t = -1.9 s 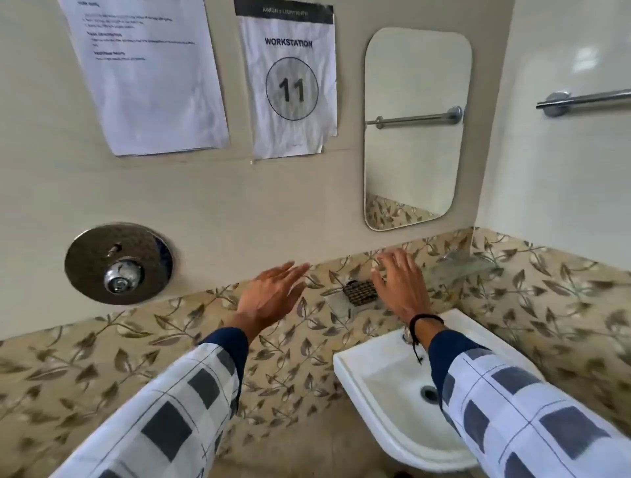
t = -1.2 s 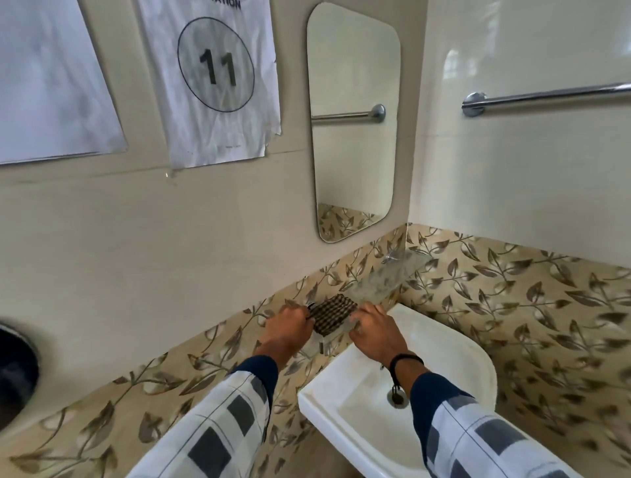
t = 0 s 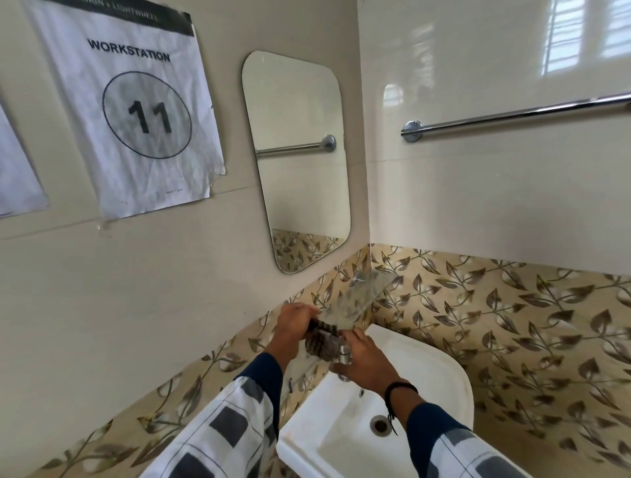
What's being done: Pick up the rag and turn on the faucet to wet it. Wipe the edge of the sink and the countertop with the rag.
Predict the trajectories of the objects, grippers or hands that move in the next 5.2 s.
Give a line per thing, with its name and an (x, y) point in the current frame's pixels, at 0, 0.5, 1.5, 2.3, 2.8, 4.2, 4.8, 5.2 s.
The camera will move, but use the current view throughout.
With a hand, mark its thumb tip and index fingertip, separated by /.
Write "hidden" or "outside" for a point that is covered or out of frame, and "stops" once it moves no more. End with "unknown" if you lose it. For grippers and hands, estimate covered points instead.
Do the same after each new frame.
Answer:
dark checkered rag: (324, 341) (360, 364) (398, 431) (381, 440) (376, 435) (366, 415) (363, 404) (350, 388)
left hand: (315, 318)/(319, 314) (364, 337)/(357, 332) (384, 409)/(385, 392) (363, 418)/(365, 412) (366, 429)/(369, 423) (326, 418)/(326, 405) (320, 412)/(319, 401) (316, 409)/(318, 396)
right hand: (332, 364)/(339, 338) (364, 366)/(366, 367) (390, 429)/(390, 430) (384, 433)/(390, 425) (363, 448)/(374, 422) (366, 419)/(371, 404) (370, 385)/(365, 386) (338, 398)/(334, 385)

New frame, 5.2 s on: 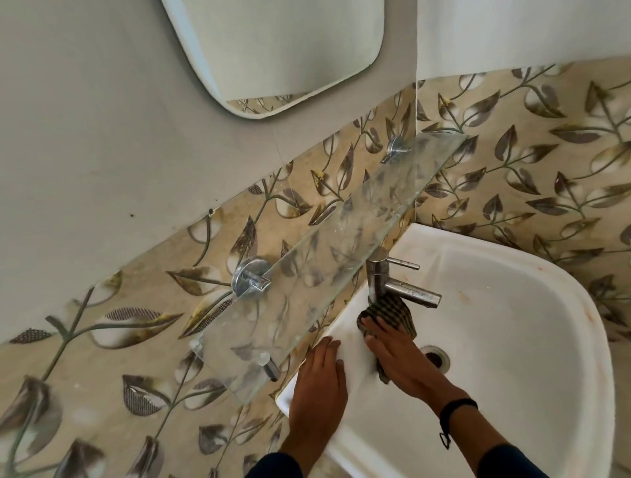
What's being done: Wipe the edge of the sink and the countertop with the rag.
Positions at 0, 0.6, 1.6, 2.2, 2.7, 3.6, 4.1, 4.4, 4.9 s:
dark checkered rag: (388, 323) (375, 320) (373, 321) (373, 317) (369, 325) (371, 320) (366, 335) (365, 342) (370, 330)
left hand: (336, 359)/(337, 337) (334, 357)/(329, 330) (341, 377)/(333, 340) (338, 372)/(331, 333) (322, 365)/(318, 330) (321, 367)/(322, 341) (322, 354)/(318, 334) (322, 353)/(318, 334) (323, 354)/(319, 338)
right hand: (370, 340)/(362, 319) (349, 329)/(350, 301) (346, 321)/(347, 297) (345, 322)/(352, 294) (350, 342)/(346, 314) (346, 324)/(350, 297) (350, 358)/(342, 330) (348, 367)/(336, 338) (351, 344)/(346, 318)

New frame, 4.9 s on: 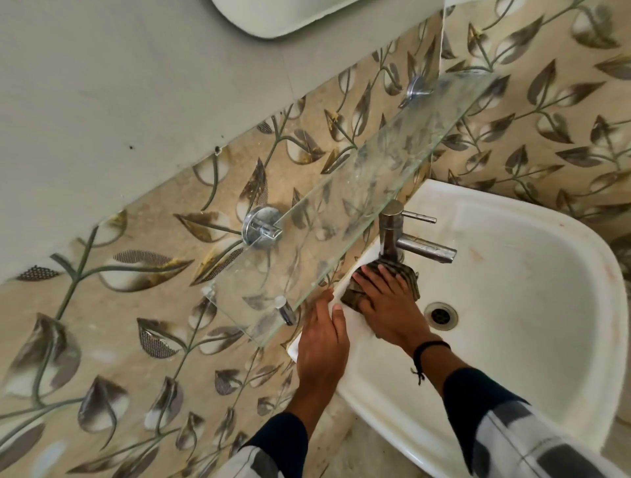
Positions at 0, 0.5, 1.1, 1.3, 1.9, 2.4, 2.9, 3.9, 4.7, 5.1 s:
dark checkered rag: (383, 285) (377, 298) (389, 286) (391, 286) (392, 285) (398, 277) (389, 283) (383, 288) (375, 302) (367, 305)
left hand: (336, 305)/(331, 292) (337, 305)/(334, 291) (337, 305)/(333, 291) (339, 306)/(335, 294) (337, 309)/(335, 296) (338, 309)/(336, 296) (333, 304)/(333, 292) (332, 306)/(334, 296) (333, 363)/(316, 332) (333, 388)/(298, 329)
right hand: (363, 298)/(358, 273) (358, 319)/(355, 289) (374, 294)/(395, 264) (376, 293)/(395, 265) (378, 299)/(391, 271) (393, 273)/(409, 250) (365, 298)/(368, 270) (358, 302)/(353, 274) (350, 321)/(341, 293) (338, 318)/(338, 286)

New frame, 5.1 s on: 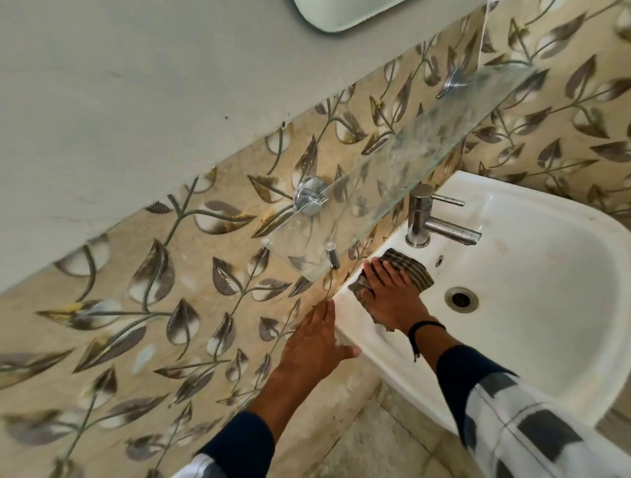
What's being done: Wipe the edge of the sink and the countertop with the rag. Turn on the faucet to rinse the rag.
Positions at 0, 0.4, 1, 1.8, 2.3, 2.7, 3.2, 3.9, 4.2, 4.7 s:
dark checkered rag: (392, 280) (381, 289) (376, 301) (378, 305) (373, 304) (369, 307) (371, 308) (369, 309) (371, 304) (373, 298)
left hand: (358, 345)/(329, 294) (353, 353)/(325, 298) (333, 348)/(324, 297) (390, 325)/(381, 298) (376, 320)/(355, 293) (379, 326)/(364, 295) (380, 334)/(371, 299) (384, 334)/(371, 297) (389, 330)/(376, 291) (393, 312)/(385, 278)
right hand: (365, 289)/(366, 262) (356, 309)/(351, 294) (356, 323)/(342, 304) (427, 378)/(427, 366) (425, 375)/(436, 374) (436, 385)/(405, 343) (415, 392)/(401, 354) (461, 267)/(465, 225) stops

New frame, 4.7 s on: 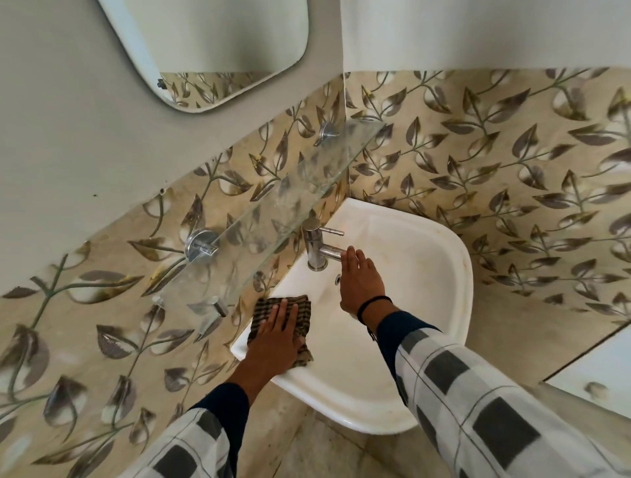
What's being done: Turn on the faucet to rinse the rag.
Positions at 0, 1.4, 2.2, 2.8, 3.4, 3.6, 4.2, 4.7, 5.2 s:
dark checkered rag: (282, 324) (279, 327) (277, 321) (267, 343) (266, 350) (278, 359) (292, 374) (316, 390) (278, 363)
left hand: (301, 334)/(292, 303) (295, 339)/(280, 309) (299, 330)/(275, 303) (278, 361)/(269, 342) (285, 357)/(261, 336) (293, 371)/(276, 347) (299, 374)/(291, 351) (330, 395)/(317, 367) (290, 387)/(273, 396)
right hand: (344, 287)/(347, 249) (340, 293)/(346, 255) (337, 291)/(345, 261) (336, 291)/(345, 264) (336, 293)/(345, 267) (335, 292)/(344, 268) (334, 292)/(343, 269) (333, 293)/(343, 274) (333, 293)/(343, 275)

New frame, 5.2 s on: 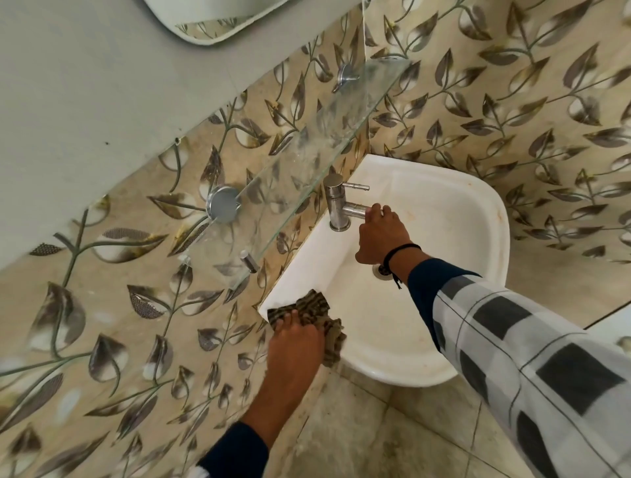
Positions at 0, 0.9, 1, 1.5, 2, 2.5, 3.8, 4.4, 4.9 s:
dark checkered rag: (308, 321) (294, 311) (294, 306) (301, 292) (317, 268) (306, 289) (334, 338) (342, 339) (347, 336)
left hand: (321, 344)/(305, 353) (299, 309)/(286, 306) (301, 307)/(281, 292) (304, 301)/(293, 283) (324, 273)/(310, 254) (310, 299)/(301, 281) (342, 336)/(327, 315) (357, 339)/(340, 317) (359, 328)/(346, 314)
right hand: (360, 251)/(369, 232) (361, 250)/(370, 227) (360, 251)/(370, 229) (361, 251)/(371, 227) (360, 253)/(371, 231) (362, 250)/(371, 227) (361, 250)/(370, 233) (362, 251)/(370, 229) (368, 249)/(372, 210)

